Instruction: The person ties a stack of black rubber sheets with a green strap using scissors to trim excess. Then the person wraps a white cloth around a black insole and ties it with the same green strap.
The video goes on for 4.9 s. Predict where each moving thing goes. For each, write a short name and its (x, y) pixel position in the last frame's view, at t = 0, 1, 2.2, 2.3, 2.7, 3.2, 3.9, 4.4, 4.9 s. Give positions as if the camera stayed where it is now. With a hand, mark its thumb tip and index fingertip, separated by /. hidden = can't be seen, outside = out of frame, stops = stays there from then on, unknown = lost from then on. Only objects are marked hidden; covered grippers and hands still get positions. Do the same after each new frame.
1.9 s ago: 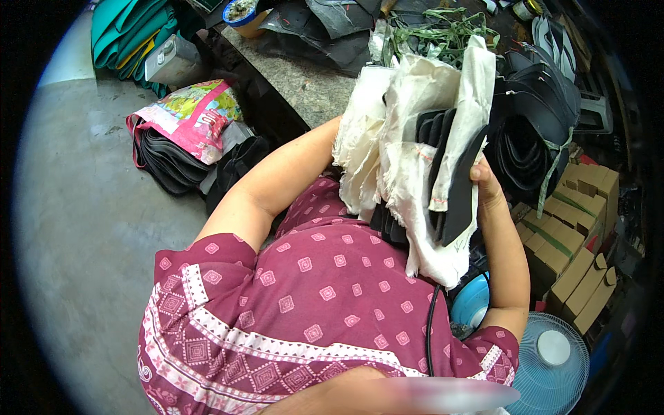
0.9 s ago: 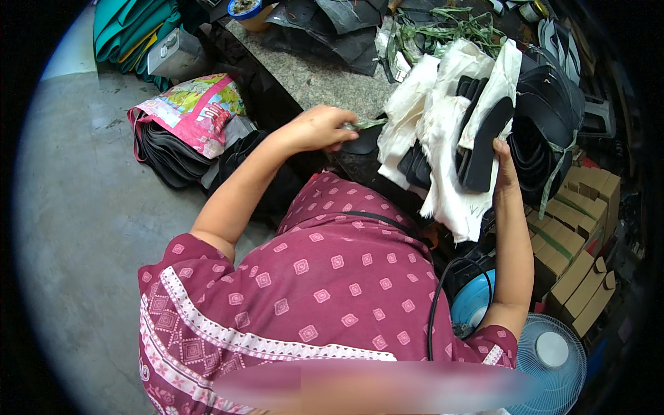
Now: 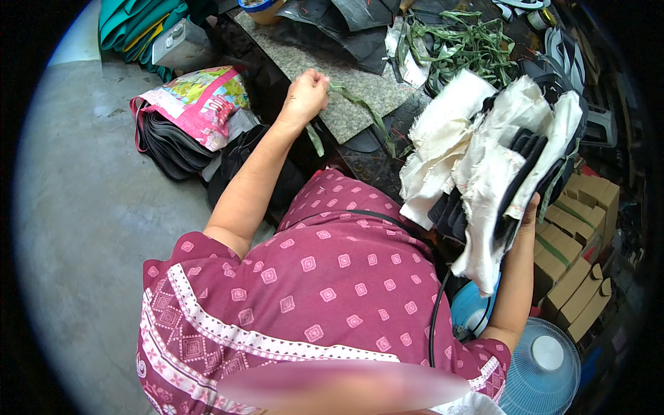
stack of white cloth and black insoles: (488, 171) (388, 113) (390, 115) (390, 113) (395, 115) (397, 119) (396, 115) (393, 114) (391, 113)
green strap: (358, 103) hidden (466, 125) (467, 126) (488, 116) (426, 74) (354, 102) (296, 96) (296, 116)
left hand: (331, 77)/(328, 82) (406, 130)/(423, 106) (403, 134)/(412, 112) (404, 133)/(413, 111) (410, 139)/(421, 118) (411, 142)/(444, 115) (411, 106)/(407, 92) (246, 59)/(231, 45) (249, 140)/(231, 129)
right hand: (526, 184)/(507, 152) (408, 104)/(426, 78) (485, 132)/(495, 130) (502, 132)/(511, 131) (553, 119)/(542, 120) (380, 20)/(398, 0) (401, 164)/(395, 130) (393, 160)/(385, 123) (389, 157)/(382, 121)

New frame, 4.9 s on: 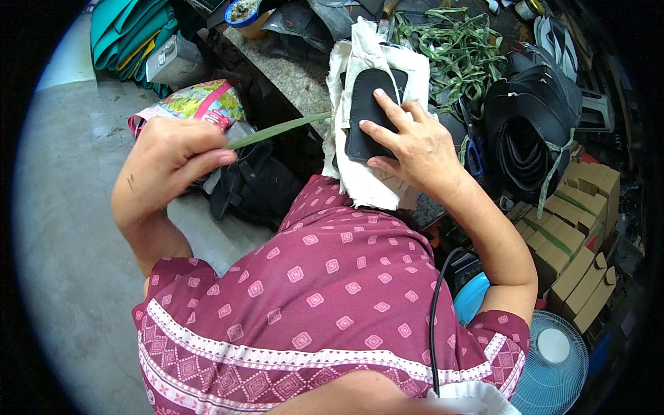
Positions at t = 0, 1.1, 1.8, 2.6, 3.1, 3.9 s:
green strap: (278, 129) (409, 109) (373, 77) (401, 92) (411, 108) (409, 113)
left hand: (235, 156)/(217, 146) (399, 118)/(395, 114) (392, 102)/(406, 93) (385, 105)/(403, 89) (392, 124)/(403, 114) (393, 118)/(404, 100)
right hand: (378, 161)/(367, 125) (440, 63)/(442, 56) (315, 22)/outside (452, 71)/(439, 73) (461, 63)/(446, 76) (454, 74)/(440, 82)

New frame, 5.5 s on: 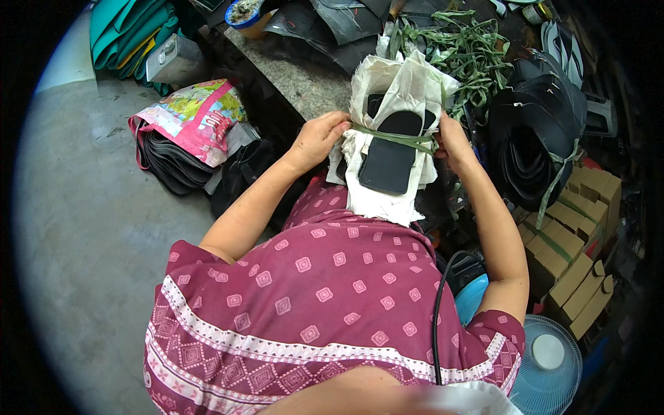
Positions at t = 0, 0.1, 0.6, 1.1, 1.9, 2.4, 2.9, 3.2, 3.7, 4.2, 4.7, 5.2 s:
stack of white cloth and black insoles: (394, 140) (397, 137) (430, 166) (380, 164) (408, 141) (406, 147) (409, 143) (411, 144) (412, 147) (415, 148) (421, 148) (416, 147)
green strap: (397, 138) (399, 135) (422, 181) (410, 189) (416, 144) (454, 147) (444, 140) (447, 137) (438, 134) (439, 140) (443, 147) (435, 138)
left hand: (348, 127)/(345, 126) (351, 123)/(350, 127) (383, 161)/(382, 152) (388, 111)/(398, 108) (437, 109)/(438, 102) (436, 155)/(437, 151) (426, 153)/(424, 148) (426, 148)/(426, 143) (422, 144)/(419, 139) (420, 145)/(421, 139) (428, 147)/(429, 140) (426, 139)/(424, 138)
right hand: (438, 105)/(430, 122) (434, 100)/(426, 116) (454, 122)/(444, 117) (417, 116)/(403, 101) (439, 102)/(436, 103) (493, 121)/(455, 116) (526, 94)/(493, 98) (531, 95)/(499, 97) (455, 142)/(453, 115) (447, 142)/(447, 131) (451, 157)/(452, 148) (439, 146)/(439, 128)

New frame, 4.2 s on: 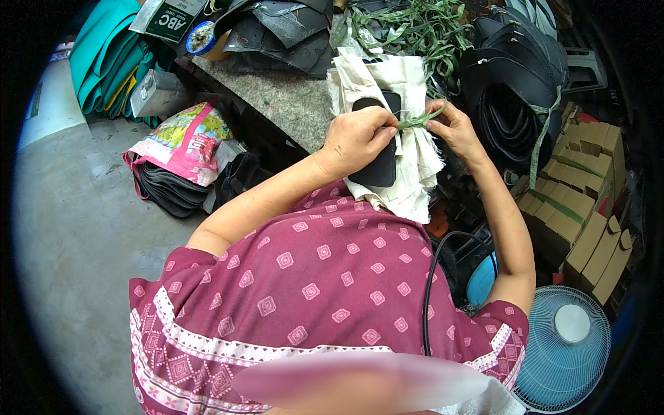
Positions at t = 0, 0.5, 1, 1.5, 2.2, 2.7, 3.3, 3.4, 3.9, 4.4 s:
stack of white cloth and black insoles: (387, 135) (393, 134) (389, 134) (388, 134) (394, 137) (399, 137) (406, 139) (405, 138) (407, 138) (405, 131)
green strap: (413, 122) (419, 129) (405, 121) (405, 120) (419, 133) (427, 132) (424, 135) (424, 135) (415, 134) (416, 124)
left hand: (391, 131)/(391, 125) (399, 131)/(399, 124) (396, 123)/(396, 123) (399, 120)/(396, 120) (405, 127)/(402, 125) (413, 131)/(412, 115) (388, 134)/(389, 129) (387, 132)/(386, 127) (384, 138)/(381, 129) (385, 140)/(387, 122)
right hand: (425, 123)/(423, 112) (432, 137)/(432, 128) (410, 128)/(405, 109) (414, 127)/(414, 119) (428, 149)/(434, 143) (490, 110)/(487, 139) (480, 130)/(478, 151) (478, 130)/(475, 150) (421, 188)/(437, 151) (419, 166)/(419, 160)

